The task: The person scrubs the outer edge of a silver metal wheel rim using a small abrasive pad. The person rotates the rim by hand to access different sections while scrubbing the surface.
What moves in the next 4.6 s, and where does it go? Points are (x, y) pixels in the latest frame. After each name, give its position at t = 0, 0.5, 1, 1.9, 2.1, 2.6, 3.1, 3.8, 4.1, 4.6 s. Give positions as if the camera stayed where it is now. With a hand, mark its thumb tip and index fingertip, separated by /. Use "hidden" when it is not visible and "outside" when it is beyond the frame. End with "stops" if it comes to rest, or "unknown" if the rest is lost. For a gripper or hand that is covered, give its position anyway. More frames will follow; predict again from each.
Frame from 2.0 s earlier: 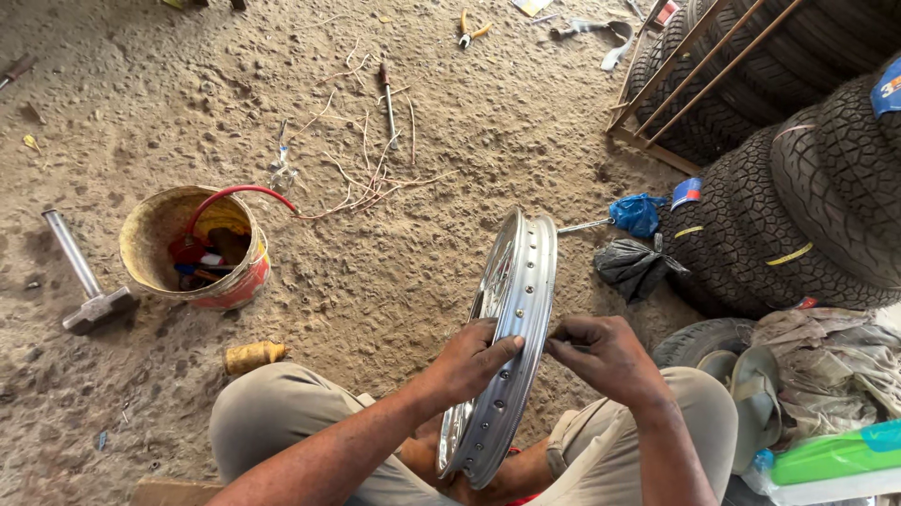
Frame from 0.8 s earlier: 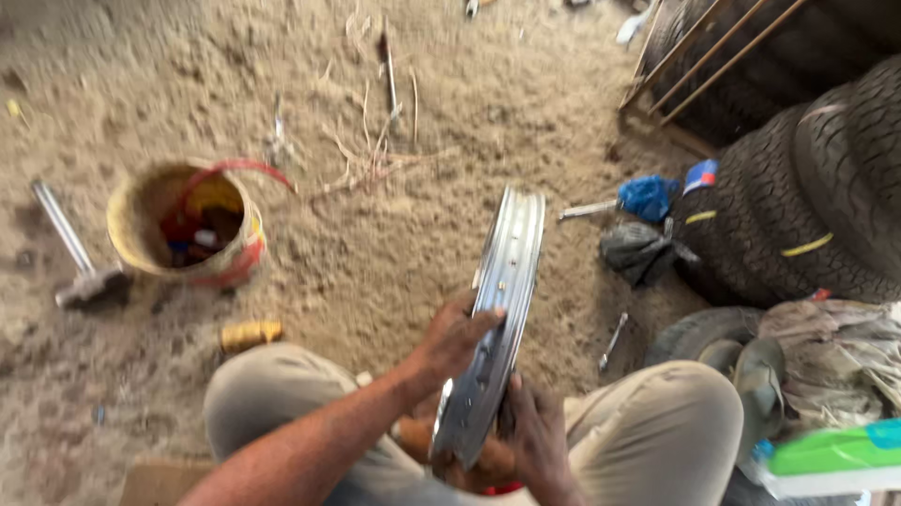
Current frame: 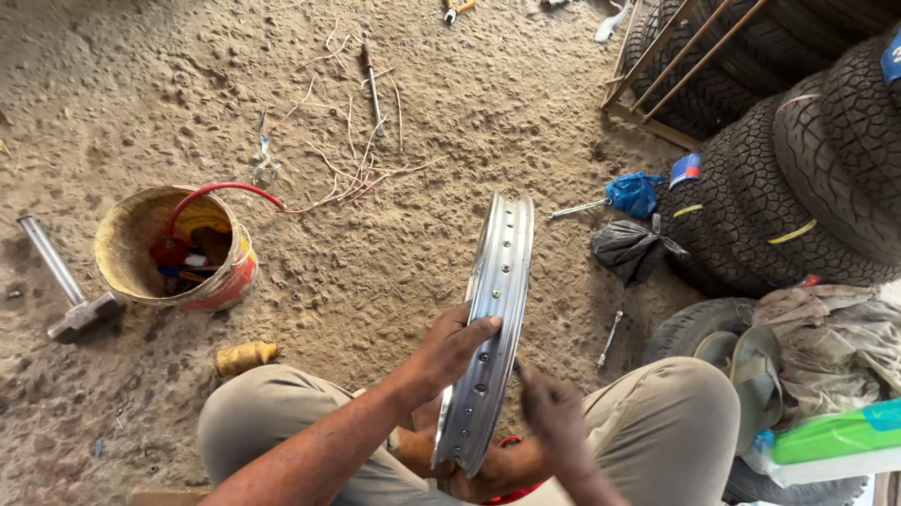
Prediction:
silver spoked wheel rim: (486, 332) (487, 335) (501, 337) (508, 334) (520, 330) stops
small dark abrasive pad: (520, 372) (535, 358) (550, 299) (523, 408) (545, 386) (563, 346) (573, 323) (554, 353) (572, 324) (572, 311)
left hand: (495, 320)/(502, 325) (494, 322)/(500, 326) (516, 327)/(521, 326) (517, 323)/(514, 332) (534, 338)/(519, 308) (531, 349)/(517, 324) (530, 334)/(524, 322) stops
right hand: (523, 376)/(523, 410) (553, 333)/(535, 368) (551, 269)/(544, 291) (525, 387)/(511, 403) (552, 366)/(535, 363) (565, 353)/(557, 347) (561, 334)/(559, 313) (539, 353)/(533, 342) (559, 335)/(556, 319) (570, 331)/(566, 314)

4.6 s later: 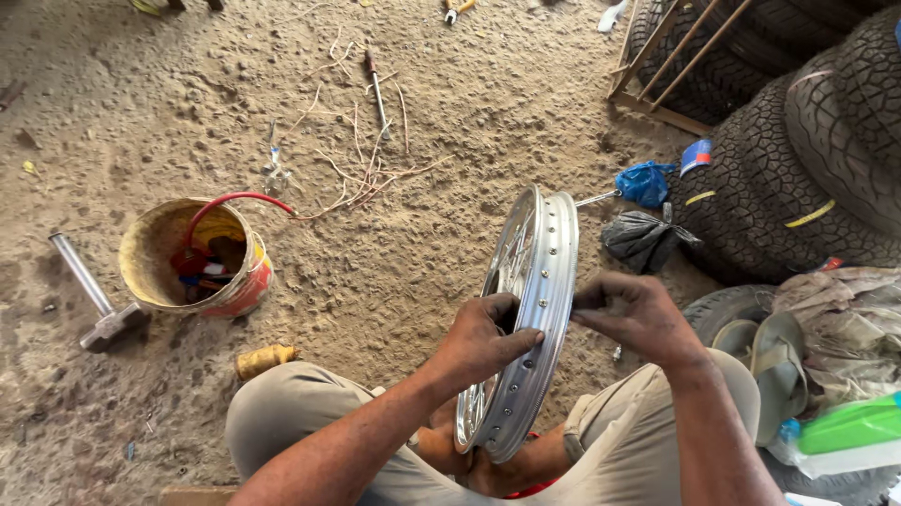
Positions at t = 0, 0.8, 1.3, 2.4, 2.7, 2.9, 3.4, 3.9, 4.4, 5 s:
small dark abrasive pad: (580, 304) (566, 350) (570, 349) (579, 325) (550, 377) (563, 354) (574, 336) (557, 359) (541, 370) hidden
left hand: (538, 335)/(534, 321) (542, 334)/(535, 315) (532, 372)/(535, 343) (524, 362)/(529, 344) (522, 362)/(526, 339) (524, 359)/(528, 336) (524, 366)/(533, 343) (521, 364)/(526, 341) (516, 367)/(513, 337) (524, 366)/(525, 359)
right hand: (578, 324)/(574, 308) (541, 360)/(530, 343) (548, 358)/(544, 346) (576, 341)/(575, 323) (530, 382)/(521, 361) (546, 369)/(534, 346) (573, 351)/(570, 333) (543, 372)/(538, 358) (521, 379)/(517, 363) (521, 394)/(515, 377)

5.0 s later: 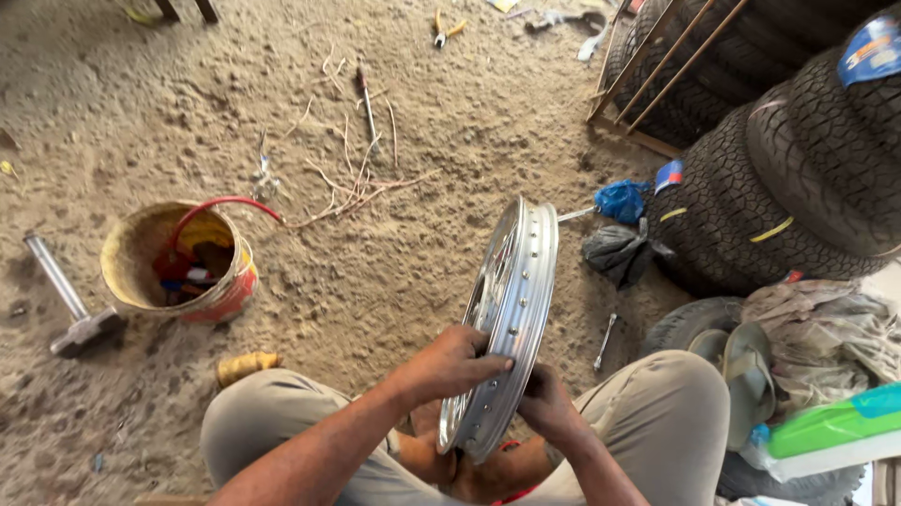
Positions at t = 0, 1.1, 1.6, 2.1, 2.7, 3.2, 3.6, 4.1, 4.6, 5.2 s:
silver spoked wheel rim: (503, 327) (469, 285) (454, 284) (457, 298) (470, 286) (466, 290) (486, 304) (499, 333) (512, 334) (506, 331)
small dark abrasive pad: hidden hidden hidden hidden hidden hidden (829, 403) (565, 336) (565, 316) (552, 305)
left hand: (510, 367)/(510, 362) (471, 260)/(465, 279) (435, 235)/(427, 249) (462, 249)/(456, 253) (462, 283)/(455, 291) (480, 267)/(481, 287) (503, 291)/(500, 294) (508, 302)/(510, 307) (525, 314)/(511, 333) (521, 311)/(523, 316)
right hand: (506, 400)/(499, 383) (509, 326)/(511, 322) (517, 331)/(522, 326) (585, 346)/(592, 346) (588, 393)/(595, 394) (623, 393)/(632, 395) (834, 401)/(859, 405) (574, 329)/(592, 304) (553, 307)/(571, 292) (541, 280)/(539, 268)

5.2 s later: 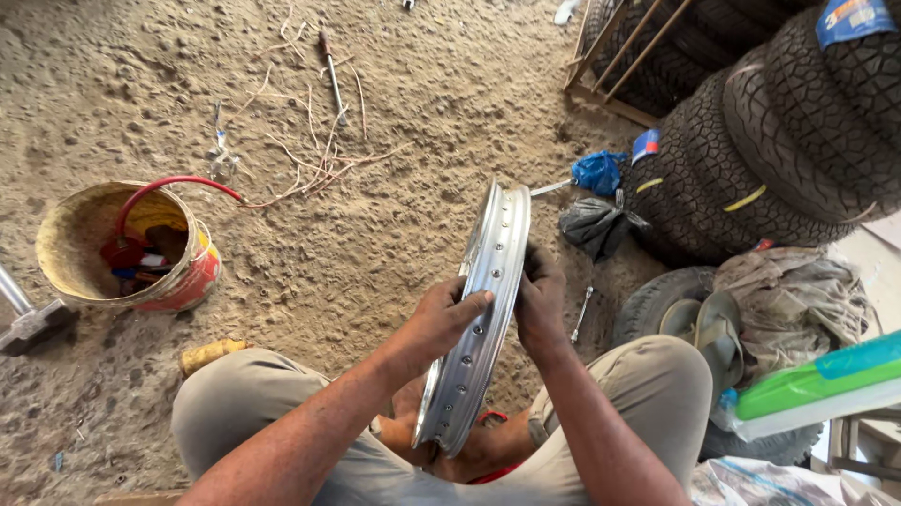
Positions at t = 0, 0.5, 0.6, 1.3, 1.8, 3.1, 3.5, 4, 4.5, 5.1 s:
small dark abrasive pad: (524, 285) (517, 289) (494, 376) (505, 325) (517, 296) (516, 353) (518, 337) (486, 391) (515, 324) (520, 327)
left hand: (490, 294)/(494, 298) (476, 292)/(482, 291) (470, 291)/(473, 296) (465, 292)/(472, 292) (484, 297)/(487, 308) (479, 328)/(478, 332) (484, 329)/(488, 331) (469, 319)/(477, 315) (482, 322)/(493, 323) (485, 327)/(492, 328)
right hand: (512, 260)/(510, 246) (508, 278)/(509, 270) (503, 336)/(501, 343) (521, 314)/(509, 337) (518, 264)/(509, 249) (514, 353)/(513, 357) (523, 325)/(511, 332) (495, 372)/(489, 379) (510, 292)/(506, 297) (518, 295)/(521, 309)

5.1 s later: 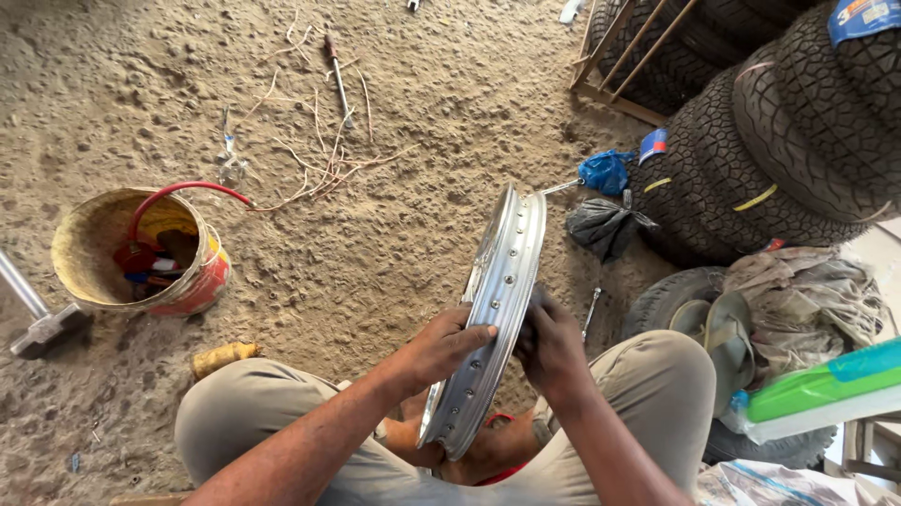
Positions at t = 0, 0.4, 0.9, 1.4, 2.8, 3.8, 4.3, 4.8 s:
small dark abrasive pad: (527, 330) (487, 409) (506, 374) (530, 335) (544, 298) (545, 341) (556, 329) (563, 329)
left hand: (491, 331)/(498, 331) (480, 327)/(490, 320) (485, 300)/(495, 298) (494, 315)/(487, 309) (495, 306)/(483, 309) (499, 302)/(497, 297) (505, 344)/(492, 322) (508, 351)/(512, 329)
right hand: (525, 298)/(527, 312) (497, 384)/(491, 399) (508, 347)/(489, 360) (523, 335)/(520, 331) (539, 310)/(547, 303) (533, 329)/(529, 338) (556, 333)/(551, 325) (561, 339)/(551, 320)

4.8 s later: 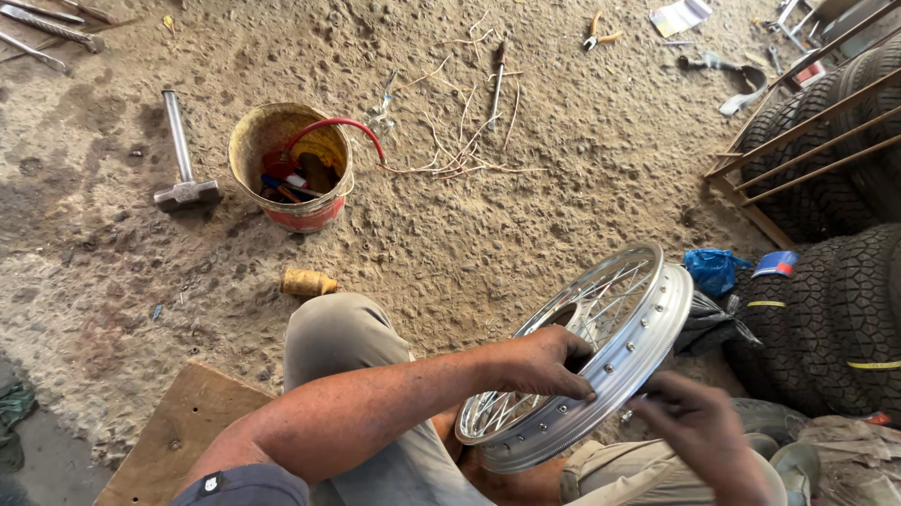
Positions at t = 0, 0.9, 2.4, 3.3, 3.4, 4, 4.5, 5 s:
silver spoked wheel rim: (580, 358) (582, 354) (581, 358) (570, 344) (576, 346) (576, 349) (561, 351) (571, 345)
small dark abrasive pad: (641, 402) (615, 406) (577, 424) (611, 365) (627, 353) (599, 400) (555, 428) (603, 382)
left hand: (592, 397)/(597, 379) (573, 392)/(584, 379) (572, 393)/(544, 408) (582, 348)/(573, 353) (585, 354)/(580, 355) (590, 352)/(573, 362) (574, 348)/(561, 365) (585, 350)/(578, 354)
right hand: (636, 411)/(631, 387) (598, 416)/(594, 394) (562, 413)/(558, 404) (609, 339)/(595, 335) (638, 327)/(621, 321) (621, 373)/(612, 393) (563, 416)/(555, 428) (617, 352)/(604, 357)

